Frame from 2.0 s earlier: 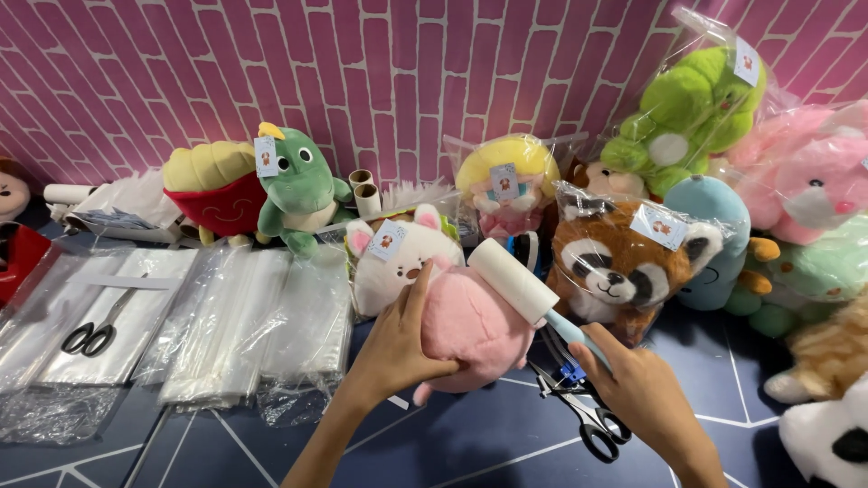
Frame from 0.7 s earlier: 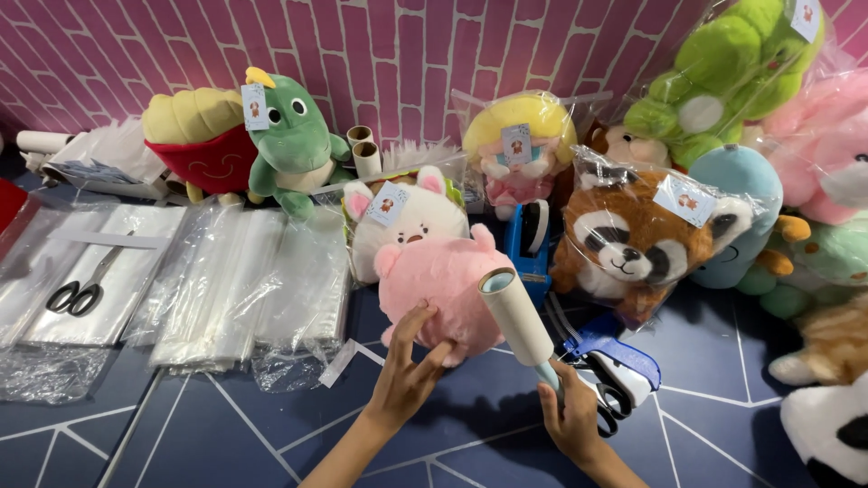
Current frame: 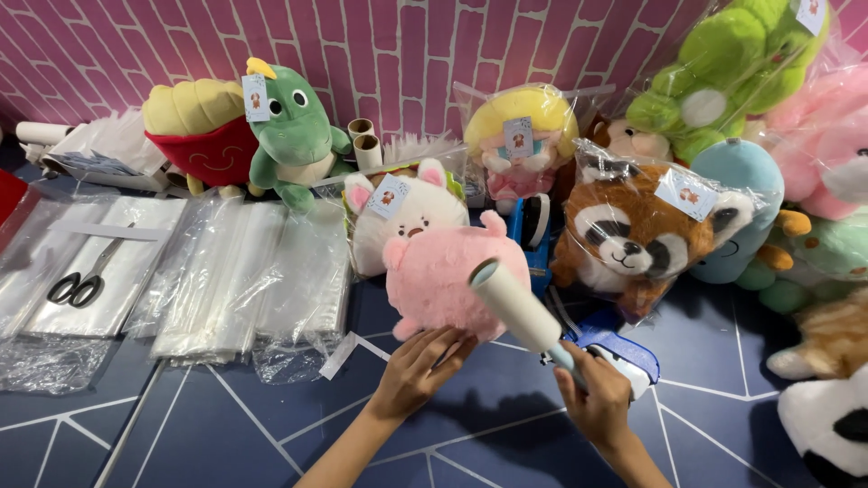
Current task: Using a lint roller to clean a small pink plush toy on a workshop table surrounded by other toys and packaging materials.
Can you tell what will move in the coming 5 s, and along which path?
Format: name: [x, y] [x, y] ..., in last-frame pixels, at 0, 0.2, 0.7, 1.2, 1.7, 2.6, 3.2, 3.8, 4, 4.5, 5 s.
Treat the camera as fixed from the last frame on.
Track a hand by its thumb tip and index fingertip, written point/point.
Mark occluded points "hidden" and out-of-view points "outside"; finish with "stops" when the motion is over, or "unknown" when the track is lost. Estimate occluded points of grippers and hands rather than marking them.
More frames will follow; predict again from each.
small pink plush toy: [450, 282] [454, 279] [447, 306] [454, 289] [442, 284] [445, 284] [442, 282] [437, 275] [439, 276] [439, 277] [450, 283]
lint roller with light blue handle: [525, 320] [541, 294] [534, 299] [569, 295] [529, 292] [530, 294] [497, 321] [489, 323] [533, 302] [501, 332] [492, 337]
left hand: [465, 342]/[473, 339] [465, 347]/[485, 342] [438, 375]/[399, 291] [444, 342]/[404, 294] [439, 340]/[398, 289] [442, 339]/[406, 293] [447, 340]/[408, 287] [432, 324]/[378, 270] [436, 323]/[379, 269] [431, 322]/[377, 270] [449, 342]/[406, 290]
right hand: [560, 368]/[563, 344] [571, 353]/[573, 332] [562, 357]/[568, 337] [579, 363]/[571, 344] [545, 355]/[546, 343] [547, 355]/[546, 345] [523, 378]/[529, 363] [516, 376]/[525, 361] [546, 364]/[545, 355] [524, 384]/[530, 366] [521, 388]/[522, 368]

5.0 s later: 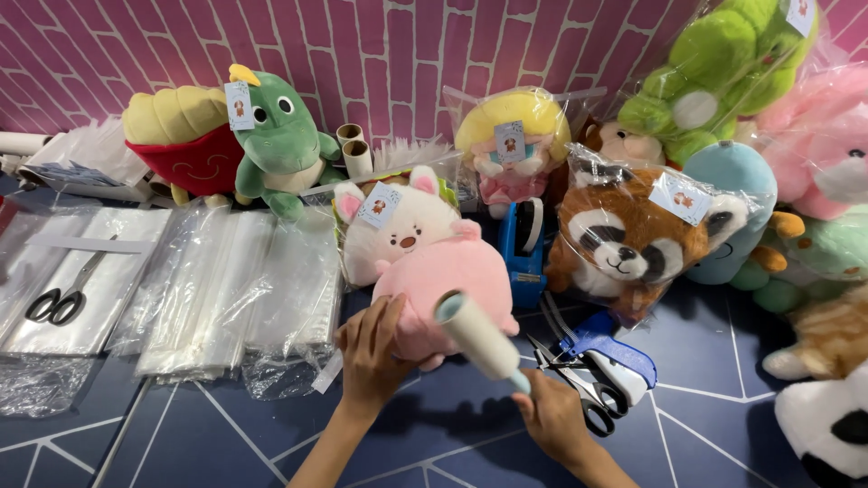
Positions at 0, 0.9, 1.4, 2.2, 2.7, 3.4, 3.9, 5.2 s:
lint roller with light blue handle: [488, 346] [478, 341] [490, 334] [485, 353] [492, 335] [532, 305] [534, 305] [500, 329]
left hand: [444, 355]/[399, 303] [430, 350]/[420, 316] [417, 337]/[407, 325] [436, 354]/[389, 288] [435, 347]/[408, 305] [423, 340]/[407, 302] [427, 347]/[400, 297] [434, 350]/[400, 299]
right hand: [518, 398]/[519, 376] [515, 394]/[518, 382] [525, 385]/[528, 370] [522, 401]/[523, 383] [529, 389]/[529, 379] [554, 368]/[542, 362] [554, 368]/[541, 367] [539, 387]/[531, 368]

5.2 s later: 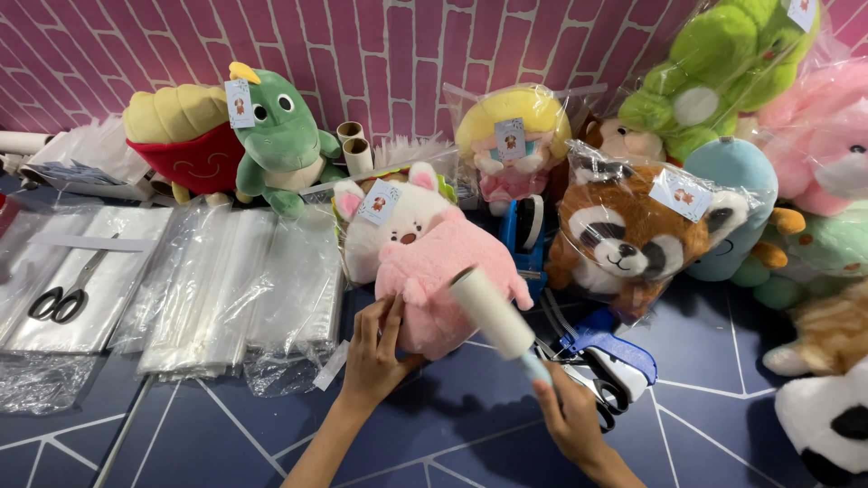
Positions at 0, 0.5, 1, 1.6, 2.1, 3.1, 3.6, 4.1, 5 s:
lint roller with light blue handle: [500, 325] [523, 309] [539, 298] [536, 293] [524, 296] [468, 331] [481, 329] [488, 322] [531, 285]
left hand: [435, 346]/[400, 296] [430, 353]/[416, 306] [407, 325]/[424, 313] [436, 342]/[453, 340] [437, 341]/[453, 342] [427, 341]/[450, 343] [425, 339]/[444, 334] [412, 337]/[432, 320] [400, 340]/[424, 319]
right hand: [540, 383]/[532, 364] [553, 370]/[534, 362] [561, 359]/[543, 349] [558, 351]/[545, 340] [548, 354]/[535, 346] [519, 376]/[506, 358] [528, 375]/[511, 365] [534, 367]/[514, 359] [563, 338]/[546, 339]

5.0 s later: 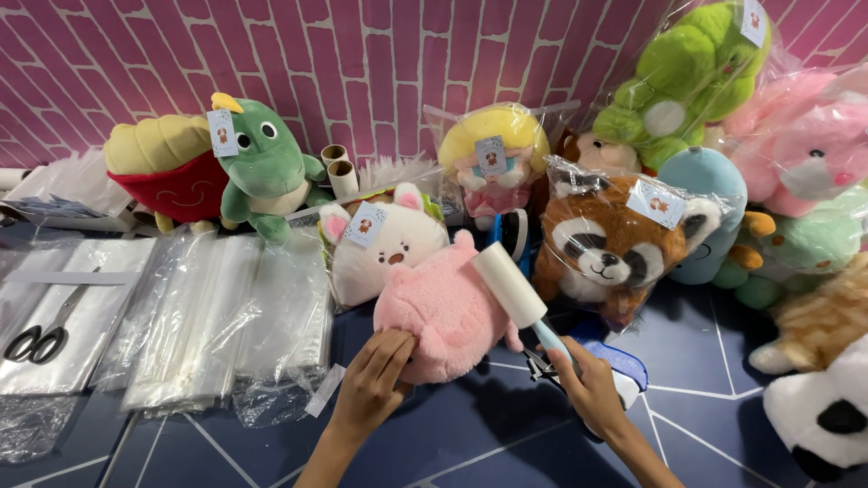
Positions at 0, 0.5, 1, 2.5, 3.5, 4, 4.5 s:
lint roller with light blue handle: [519, 298] [519, 299] [524, 295] [515, 315] [521, 301] [522, 296] [515, 301]
left hand: [391, 362]/[414, 339] [397, 364]/[416, 338] [398, 362]/[415, 339] [409, 350]/[369, 306] stops
right hand: [553, 350]/[537, 352] [549, 354]/[534, 353] [550, 350]/[537, 346] [546, 377]/[537, 362] [543, 364]/[533, 354] stops

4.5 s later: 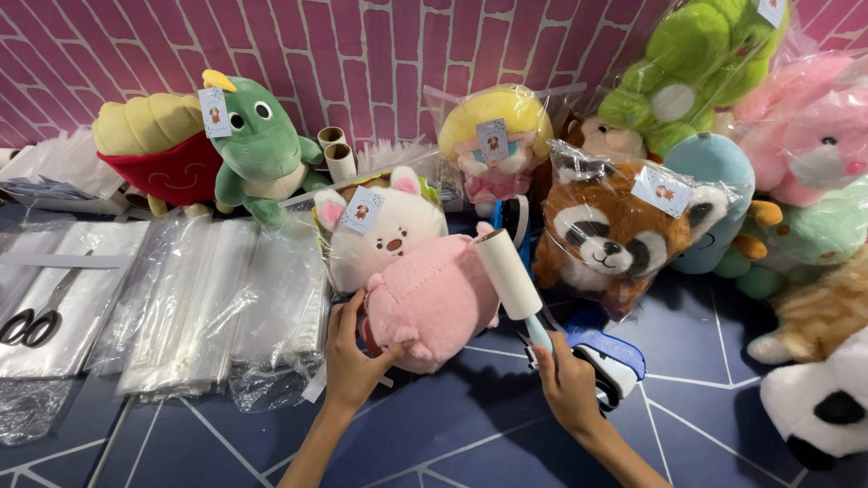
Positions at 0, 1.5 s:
lint roller with light blue handle: [515, 289] [451, 354]
right hand: [542, 350]/[537, 342] [491, 398]/[497, 380]

